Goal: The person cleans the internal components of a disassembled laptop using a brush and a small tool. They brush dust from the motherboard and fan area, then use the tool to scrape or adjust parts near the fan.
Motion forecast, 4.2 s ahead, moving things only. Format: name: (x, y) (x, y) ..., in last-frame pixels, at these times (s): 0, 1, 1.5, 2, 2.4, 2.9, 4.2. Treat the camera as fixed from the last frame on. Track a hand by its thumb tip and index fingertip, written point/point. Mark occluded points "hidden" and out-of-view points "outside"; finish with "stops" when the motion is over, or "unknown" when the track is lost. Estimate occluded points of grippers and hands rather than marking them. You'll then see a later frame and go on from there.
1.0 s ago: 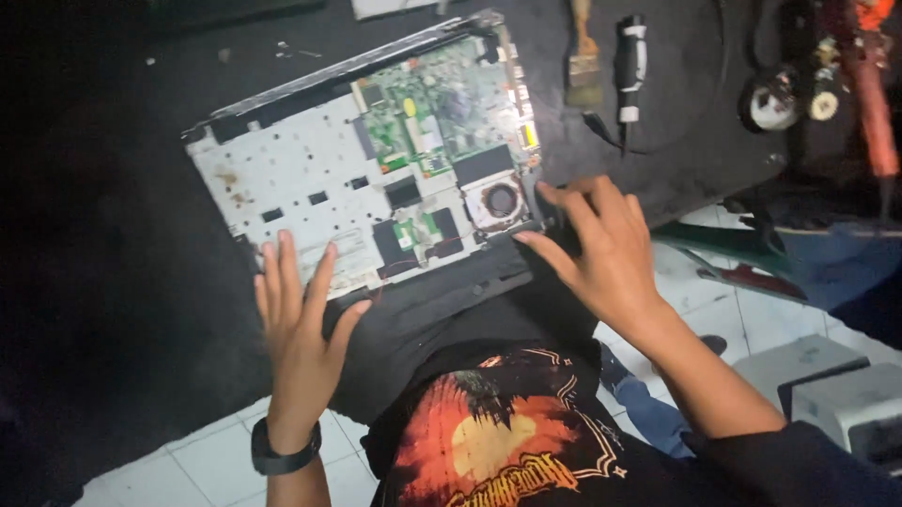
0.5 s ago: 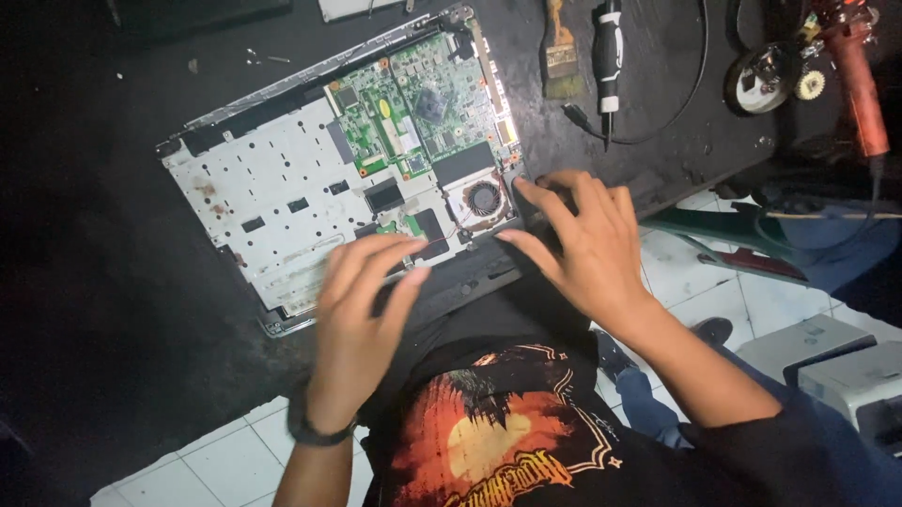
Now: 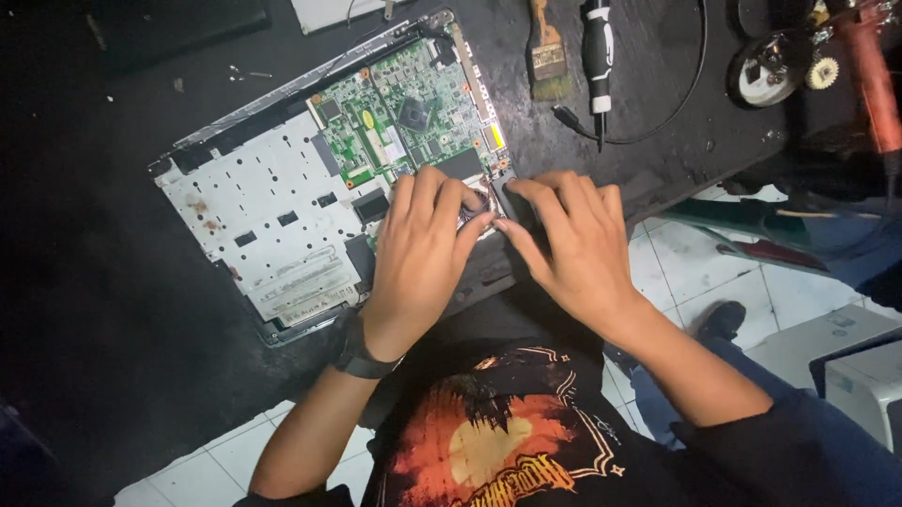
left hand: (485, 217)/(470, 211) (467, 194)/(455, 185) (463, 199)/(453, 178) (434, 232)/(425, 216) (200, 113)/(204, 115) (220, 91)/(219, 92) (205, 82)/(209, 96)
right hand: (502, 223)/(510, 187) (499, 221)/(498, 194) (498, 227)/(500, 200) (504, 242)/(506, 220) (616, 93)/(627, 76) (588, 78)/(603, 48) (602, 57)/(612, 22)

